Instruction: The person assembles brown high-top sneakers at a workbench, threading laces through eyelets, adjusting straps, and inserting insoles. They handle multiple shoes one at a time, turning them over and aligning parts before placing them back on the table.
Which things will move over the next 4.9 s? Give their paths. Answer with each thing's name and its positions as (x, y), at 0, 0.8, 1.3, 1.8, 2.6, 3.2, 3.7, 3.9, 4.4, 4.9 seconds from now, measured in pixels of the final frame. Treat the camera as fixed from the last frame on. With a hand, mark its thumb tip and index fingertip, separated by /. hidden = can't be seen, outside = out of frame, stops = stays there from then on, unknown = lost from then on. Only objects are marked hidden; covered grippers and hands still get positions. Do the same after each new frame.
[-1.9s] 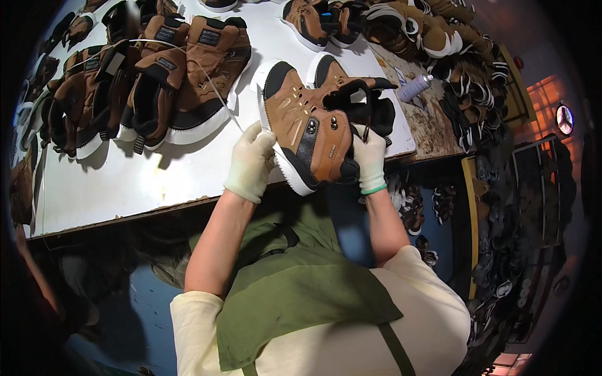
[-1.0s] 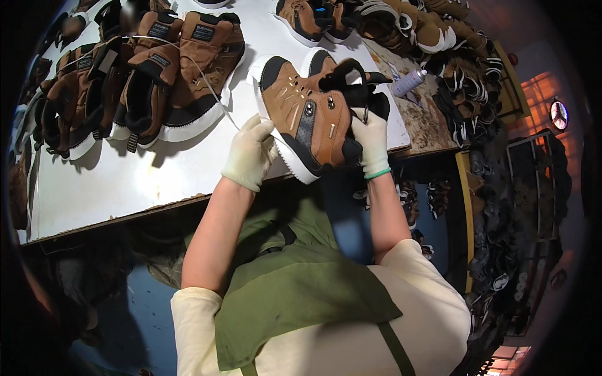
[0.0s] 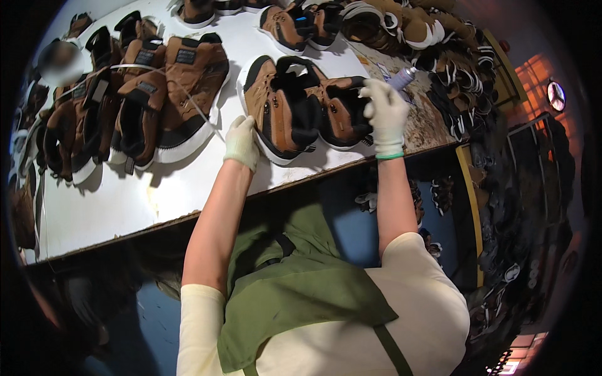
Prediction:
brown high-top sneaker: (279, 108) (305, 93) (319, 92) (331, 85) stops
brown high-top sneaker: (340, 111) (356, 100) (370, 103) (389, 95) stops
brown high-top sneaker: (192, 94) (192, 94) (192, 94) (192, 94) (223, 83) (335, 147) (257, 149) (236, 148) (221, 136) (193, 144)
thin white plastic strap: (173, 81) (173, 81) (173, 81) (173, 81) (173, 81) (164, 113) (113, 145) stops
small metal thread snips: (361, 91) (379, 101) (388, 99) hidden hidden hidden hidden hidden hidden hidden
left hand: (250, 116)/(255, 113) (295, 98)/(291, 89) (309, 103)/(306, 90) (260, 132)/(259, 118) (182, 132)/(166, 116) (193, 161)/(223, 102) (58, 279)/(52, 273) (130, 220)/(121, 202) (210, 224)/(184, 196) (162, 198)/(174, 182)
right hand: (373, 83)/(367, 81) (373, 96)/(364, 101) (391, 104)/(384, 108) (310, 111)/(305, 106) (239, 43)/(249, 29) (375, 127)/(382, 102) (262, 121)/(267, 95) (240, 107)/(241, 86) (239, 91)/(242, 73) (266, 122)/(258, 113)

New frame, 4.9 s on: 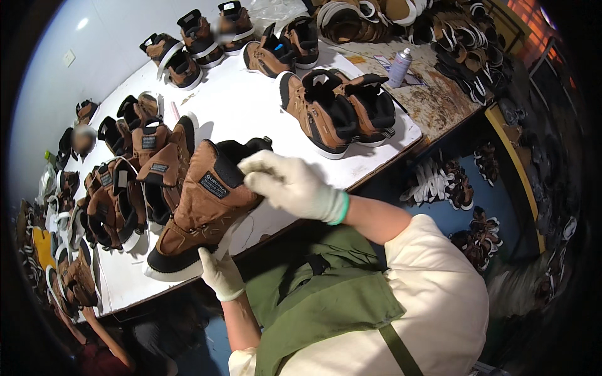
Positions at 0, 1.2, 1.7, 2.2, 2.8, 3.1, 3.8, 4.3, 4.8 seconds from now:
brown high-top sneaker: (318, 111) (314, 121) (333, 125) (352, 122) (352, 118) (352, 104) (343, 103) stops
brown high-top sneaker: (369, 108) (361, 103) (390, 87) (388, 100) (383, 99) stops
brown high-top sneaker: (207, 207) (244, 153) (244, 153) (244, 153) (244, 153) (244, 153) (244, 153) (244, 153) (262, 170)
left hand: (199, 253)/(206, 236) (352, 170)/(332, 148) (320, 157)/(313, 147) (304, 102)/(315, 94) (351, 131)/(315, 106) (367, 132)/(340, 101) (343, 112)/(325, 98) (277, 184)/(273, 176) (262, 183)/(256, 171)
right hand: (249, 180)/(242, 174) (366, 132)/(375, 115) (411, 106)/(413, 96) (408, 116)/(406, 106) (391, 114)/(397, 110) (392, 113)/(398, 113) (403, 107)/(403, 98) (293, 120)/(293, 109) (300, 172)/(298, 169)

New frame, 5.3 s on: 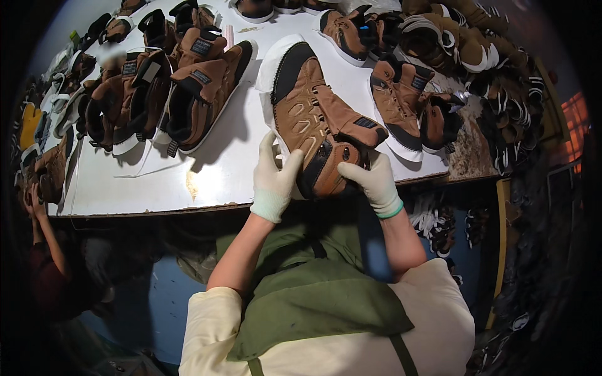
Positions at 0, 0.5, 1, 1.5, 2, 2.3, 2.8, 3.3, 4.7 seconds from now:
brown high-top sneaker: (315, 127) (310, 127) (309, 125) (302, 121) (301, 121) (301, 121) (300, 131) (288, 121) (298, 108)
small metal thread snips: hidden hidden hidden hidden hidden hidden hidden (291, 125) (319, 102)
left hand: (293, 151)/(277, 131) (275, 149)/(279, 143) (272, 153)/(276, 142) (310, 151)/(304, 139) (304, 148)/(299, 139) (306, 144)/(300, 138) (293, 133)/(289, 133) (283, 125)/(282, 128) (301, 113)/(307, 109)
right hand: (341, 166)/(338, 149) (340, 170)/(340, 153) (340, 177)/(341, 160) (323, 184)/(325, 166) (317, 184)/(319, 172) (319, 182)/(320, 169) (327, 163)/(339, 151) (292, 139)/(285, 124) (321, 109)/(322, 103)

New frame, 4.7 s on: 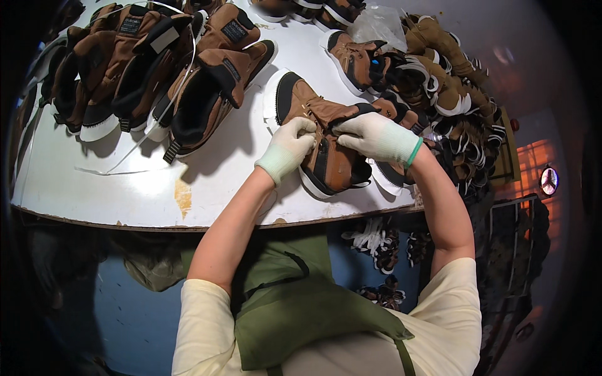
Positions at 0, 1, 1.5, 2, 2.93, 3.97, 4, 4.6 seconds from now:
brown high-top sneaker: (322, 134) (321, 130) (316, 120) (316, 117) (313, 112) (318, 109) stops
left hand: (311, 136)/(314, 131) (315, 130)/(315, 133) (319, 133)/(318, 135) (320, 130)/(320, 132) (324, 125)/(325, 127) (324, 121)/(325, 115) stops
right hand: (341, 140)/(337, 132) (342, 129)/(346, 124) (346, 147)/(346, 142) (345, 145)/(345, 140) (342, 142)/(342, 133) (352, 137)/(353, 132) stops

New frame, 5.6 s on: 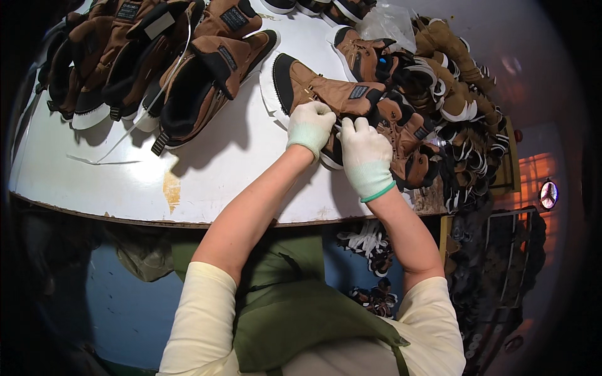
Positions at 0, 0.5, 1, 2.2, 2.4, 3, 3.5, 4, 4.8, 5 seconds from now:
brown high-top sneaker: (318, 103) (319, 103) (318, 104) (322, 113) (318, 110) (326, 150) (310, 148) (312, 165) (285, 184) (274, 180)
small metal thread snips: (338, 127) (340, 127) hidden (375, 123) (362, 121) (387, 144) (373, 185) (356, 184) (329, 182) (322, 174)
left hand: (330, 114)/(325, 115) (332, 119)/(329, 121) (334, 120)/(333, 122) (335, 184)/(332, 181) (315, 144)/(326, 119) (316, 123)/(324, 106) (297, 174)/(279, 155) (295, 177)/(287, 149) (286, 177)/(296, 151) (282, 163)/(289, 149)
right hand: (350, 135)/(350, 131) (350, 134)/(352, 131) (343, 131)/(348, 130) (360, 125)/(373, 111) (349, 131)/(354, 109) (365, 155)/(362, 138) (351, 190)/(354, 160) (355, 202)/(348, 189) (315, 184)/(325, 160) (309, 177)/(316, 158)

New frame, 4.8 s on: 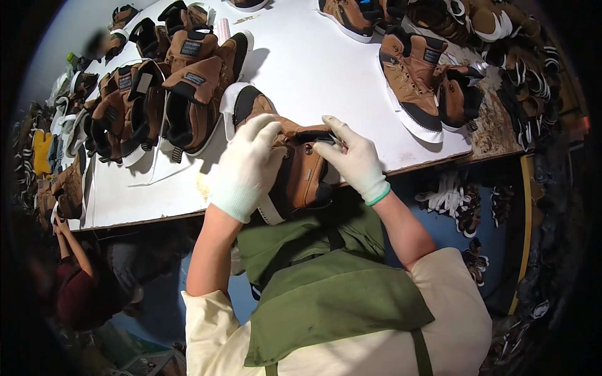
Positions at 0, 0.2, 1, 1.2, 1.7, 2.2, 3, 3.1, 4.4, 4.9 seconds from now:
small metal thread snips: (337, 141) (328, 136) (334, 148) (337, 154) (332, 156) (350, 140) (299, 140) (299, 140) (302, 118) (362, 140)
left hand: (278, 148)/(276, 123) (280, 137)/(284, 123) (284, 139)/(283, 136) (254, 125)/(260, 126) (285, 147)/(287, 140) (284, 151)/(286, 144) (283, 147)/(285, 144) (283, 148)/(285, 145) (271, 138)/(273, 130) (228, 257)/(221, 221)
right hand: (320, 147)/(327, 121) (315, 142)/(317, 122) (317, 150)/(317, 132) (317, 154)/(317, 132) (317, 156)/(314, 135) (326, 142)/(325, 122) (305, 148)/(312, 142) (306, 149)/(313, 143) (307, 126)/(307, 118) (343, 151)/(336, 125)

